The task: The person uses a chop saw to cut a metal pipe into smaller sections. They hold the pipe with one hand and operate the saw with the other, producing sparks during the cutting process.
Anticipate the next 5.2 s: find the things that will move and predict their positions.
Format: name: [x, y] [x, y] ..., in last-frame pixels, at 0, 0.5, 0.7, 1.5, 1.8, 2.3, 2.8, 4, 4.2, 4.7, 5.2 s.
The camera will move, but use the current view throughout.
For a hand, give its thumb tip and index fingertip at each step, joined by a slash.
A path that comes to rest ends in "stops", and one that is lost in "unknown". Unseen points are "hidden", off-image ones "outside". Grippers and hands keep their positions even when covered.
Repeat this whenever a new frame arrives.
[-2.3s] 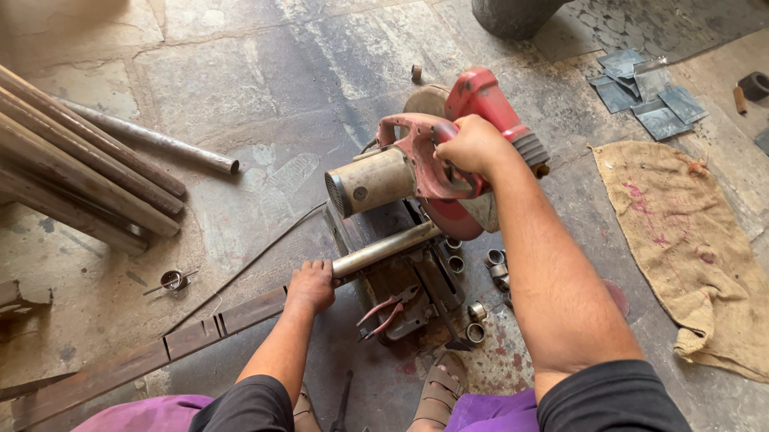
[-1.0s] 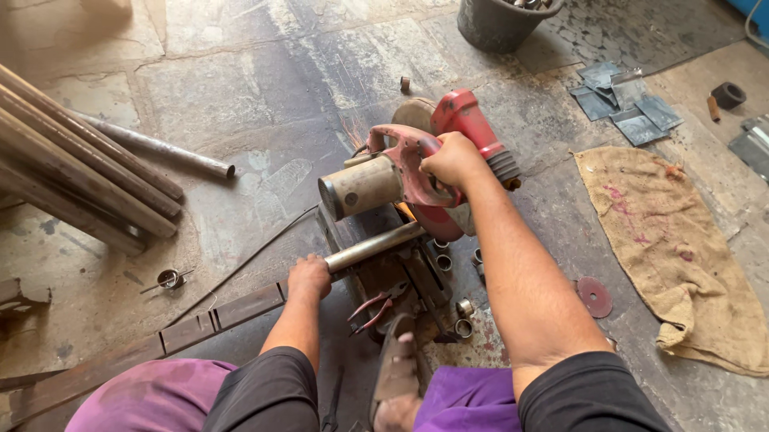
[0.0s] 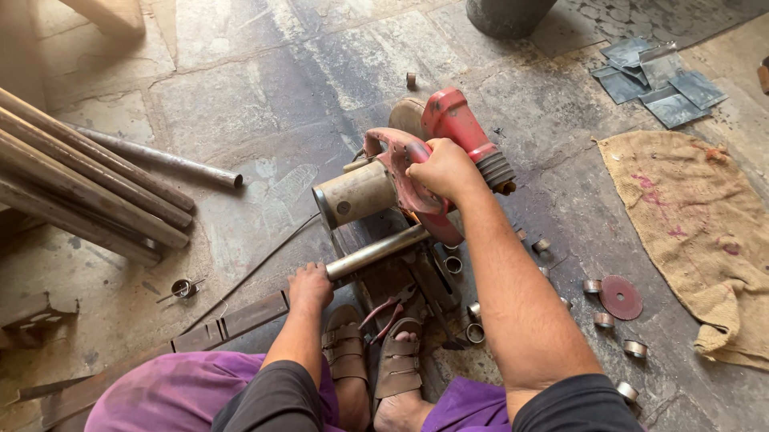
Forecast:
red chop saw: [411, 178] [407, 183] [409, 181] [408, 182] [409, 182] [409, 183] [409, 185] [410, 189] [410, 187] [411, 191] [412, 193]
right hand: [411, 175]/[416, 165] [413, 179]/[417, 165] [415, 179]/[419, 165] [415, 180]/[418, 168] [415, 181]/[418, 171] [417, 182]/[418, 172] [419, 184]/[421, 172] [422, 190]/[427, 177] [421, 189]/[426, 174] [419, 191]/[424, 178] [419, 197]/[424, 179]

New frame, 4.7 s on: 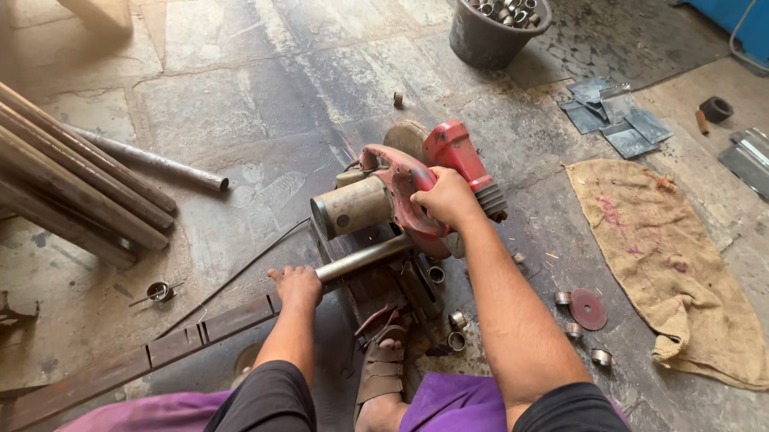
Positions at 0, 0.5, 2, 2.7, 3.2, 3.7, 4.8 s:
right hand: [415, 198]/[419, 186] [414, 204]/[418, 187] [422, 218]/[428, 195] [422, 223]/[429, 198] [423, 225]/[430, 200] [425, 227]/[431, 203] [430, 234]/[436, 209]

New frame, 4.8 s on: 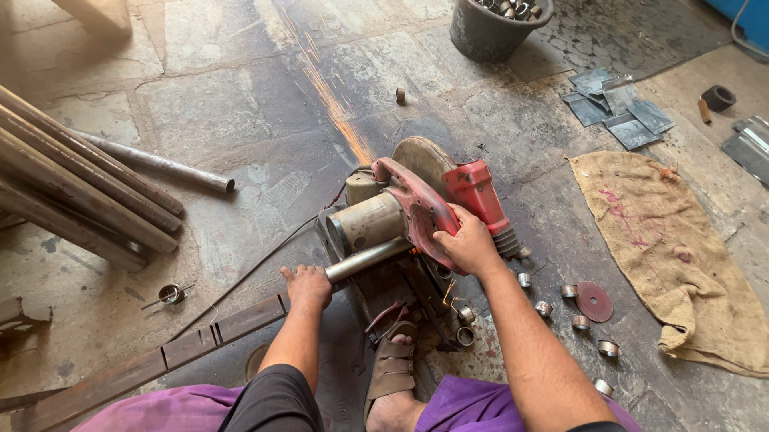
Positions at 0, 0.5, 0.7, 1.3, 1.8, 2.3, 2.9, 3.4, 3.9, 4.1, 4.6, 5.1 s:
red chop saw: [419, 212] [418, 193] [418, 176] [414, 174] [412, 175] [408, 176] [409, 171] [408, 173] stops
short shiny metal pipe: [368, 258] [370, 259] [371, 263] [381, 274] [373, 268] [368, 264] [382, 272] [402, 276] [370, 259] [373, 258] stops
left hand: [315, 283]/[318, 274] [329, 288]/[321, 274] [332, 294]/[322, 276] [339, 285]/[341, 266] [333, 290]/[328, 272] [332, 292]/[325, 274] [337, 277]/[334, 266] [362, 290]/[359, 271] [336, 285]/[328, 270] [338, 284]/[325, 266] [341, 292]/[326, 262] [334, 285]/[328, 272]
right hand: [438, 236]/[443, 210] [428, 187]/[429, 178] [418, 161]/[424, 155] [412, 158]/[418, 154] [411, 158]/[417, 153] [407, 162]/[414, 156] [407, 156]/[414, 150] [406, 157]/[414, 153] [409, 159]/[416, 155] [409, 160]/[416, 156] [410, 161]/[416, 158] [414, 164]/[417, 161]

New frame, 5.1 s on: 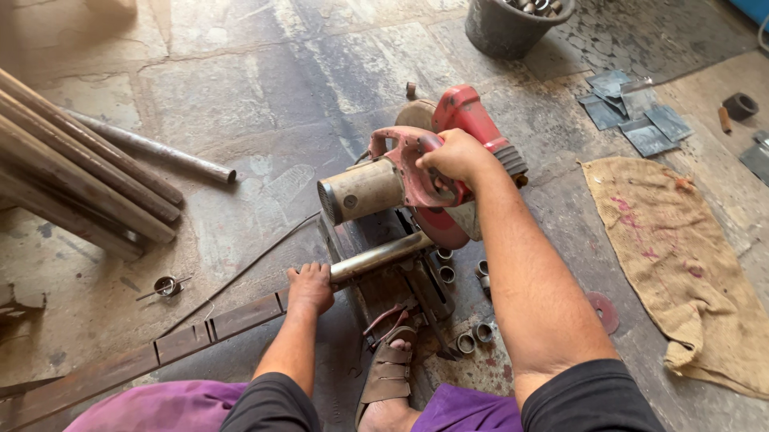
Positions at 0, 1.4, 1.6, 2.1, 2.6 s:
right hand: [419, 165]/[422, 162] [428, 180]/[431, 174] stops

